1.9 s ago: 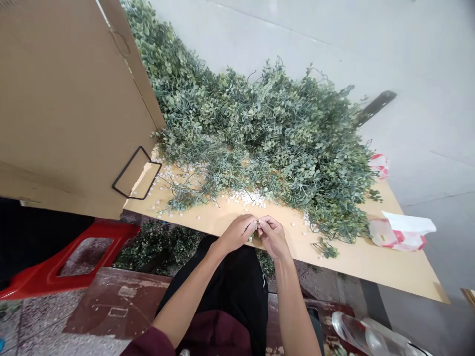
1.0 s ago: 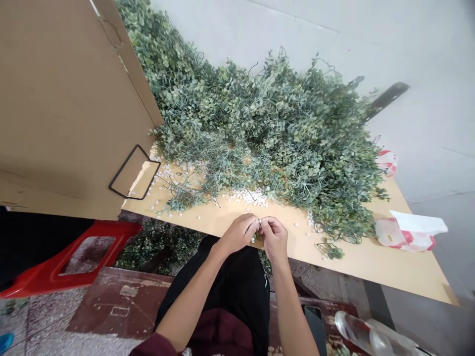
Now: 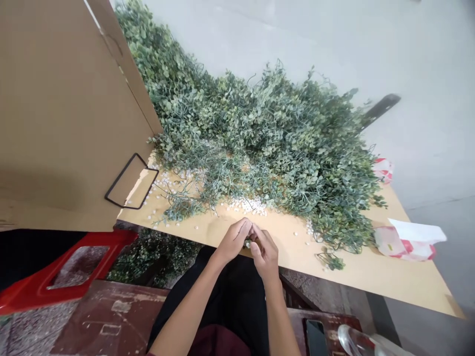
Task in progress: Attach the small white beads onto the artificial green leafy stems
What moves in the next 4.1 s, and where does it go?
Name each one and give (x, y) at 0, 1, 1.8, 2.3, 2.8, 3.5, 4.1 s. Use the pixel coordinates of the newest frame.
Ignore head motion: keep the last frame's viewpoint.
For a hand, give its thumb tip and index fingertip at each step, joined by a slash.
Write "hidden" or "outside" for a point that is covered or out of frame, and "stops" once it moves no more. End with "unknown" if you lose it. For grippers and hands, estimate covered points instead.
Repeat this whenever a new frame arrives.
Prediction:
green leafy stem: (249, 242) (251, 241) (251, 244) (232, 267) hidden hidden hidden
green leafy stem: hidden hidden hidden hidden hidden (356, 194) (248, 281)
left hand: (250, 222)/(250, 235) (253, 224)/(248, 236) (249, 221)/(249, 236) (219, 246)/(224, 252) (184, 262)/(184, 250) (223, 259)/(228, 246) (236, 264)/(236, 267)
right hand: (253, 242)/(253, 224) (263, 230)/(257, 223) (267, 230)/(258, 225) (291, 225)/(284, 218) (321, 189)/(319, 178) (350, 195)/(341, 188) (249, 261)/(246, 255)

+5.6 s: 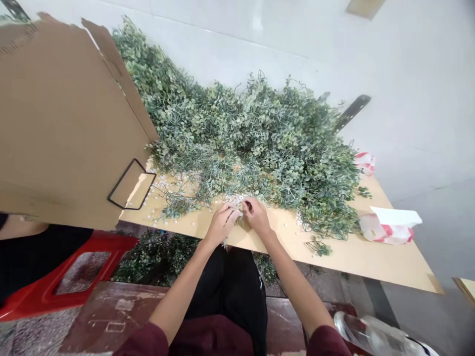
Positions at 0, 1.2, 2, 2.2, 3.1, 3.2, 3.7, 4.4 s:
green leafy stem: (233, 216) (242, 233) (243, 234) (243, 233) (241, 233) (242, 233) (242, 232) (241, 225)
left hand: (238, 211)/(238, 219) (243, 222)/(244, 229) (239, 222)/(243, 229) (239, 221)/(243, 229) (243, 220)/(243, 228) (243, 220)/(243, 228) (241, 221)/(243, 227) (243, 222)/(244, 220)
right hand: (244, 204)/(241, 203) (251, 214)/(249, 220) (251, 214)/(250, 220) (250, 214)/(250, 221) (247, 214)/(247, 220) (248, 214)/(247, 218) (247, 222)/(242, 219) (280, 223)/(279, 227)

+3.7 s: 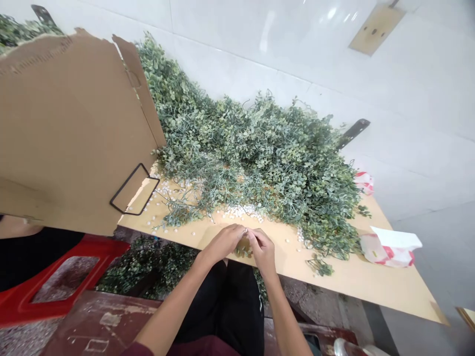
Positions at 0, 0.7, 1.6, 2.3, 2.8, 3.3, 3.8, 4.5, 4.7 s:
right hand: (249, 234)/(244, 232) (281, 237)/(280, 241) (253, 231)/(251, 231) (252, 230)/(250, 231) (251, 230)/(251, 234) (250, 230)/(249, 234) (251, 232)/(249, 232) (253, 233)/(253, 232) (254, 233)/(253, 233)

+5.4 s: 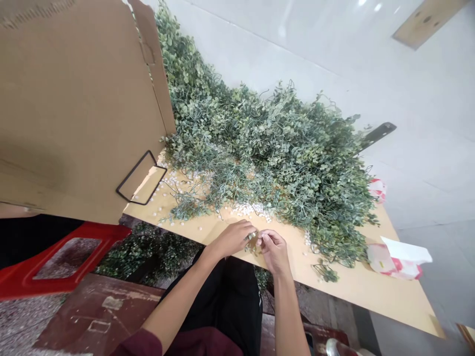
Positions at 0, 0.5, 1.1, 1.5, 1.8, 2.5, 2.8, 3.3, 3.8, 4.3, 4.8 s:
green leafy stem: (252, 241) (252, 241) (252, 242) (252, 242) (252, 243) (250, 242) (250, 240) (251, 239) (244, 225) (239, 235) (247, 232)
left hand: (250, 236)/(254, 239) (250, 235)/(255, 239) (255, 235)/(254, 241) (253, 237)/(253, 243) (253, 237)/(252, 243) (256, 236)/(253, 244) (256, 235)/(253, 243) (255, 234)/(253, 241) (249, 224)/(247, 218) (238, 240)/(245, 234) (252, 246)/(251, 239)
right hand: (264, 235)/(262, 235) (264, 234)/(262, 237) (264, 233)/(261, 235) (262, 232)/(259, 235) (261, 233)/(259, 236) (260, 232)/(258, 239) (261, 232)/(258, 235) (259, 233)/(257, 237) (270, 224)/(270, 222) (271, 228)/(270, 231) (268, 232)/(265, 226)

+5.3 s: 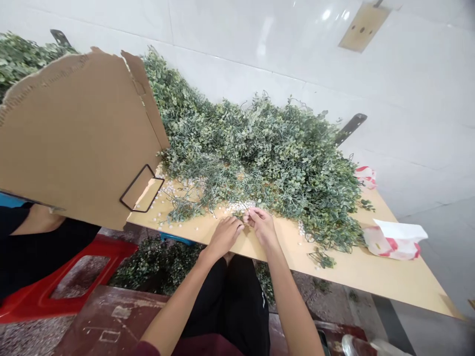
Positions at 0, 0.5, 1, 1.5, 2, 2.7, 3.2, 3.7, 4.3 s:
left hand: (244, 227)/(243, 231) (239, 210)/(242, 217) stops
right hand: (251, 212)/(251, 211) (248, 205)/(246, 205) (246, 205)/(244, 206) (245, 202)/(243, 206) (244, 202)/(243, 206) stops

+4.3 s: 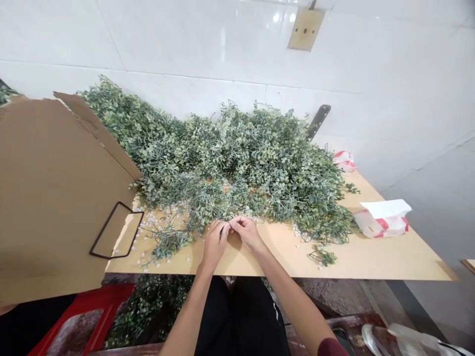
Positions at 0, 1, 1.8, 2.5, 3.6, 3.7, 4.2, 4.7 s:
green leafy stem: (226, 229) (188, 316) hidden hidden hidden hidden hidden hidden
green leafy stem: hidden hidden (334, 152) (244, 274) (214, 292) (217, 293) (222, 284) (237, 271)
left hand: (228, 225)/(231, 232) (180, 322)/(187, 318) (202, 311)/(205, 295) (250, 289)/(247, 271) (210, 295)/(211, 292) (215, 296)/(215, 299) (216, 284)/(218, 284) (228, 257)/(234, 255)
right hand: (231, 222)/(231, 225) (289, 192)/(285, 188) (340, 158)/(342, 148) (256, 263)/(252, 261) (273, 308)/(263, 303) (274, 281)/(264, 275) (259, 229)/(256, 229) (253, 233)/(251, 235)

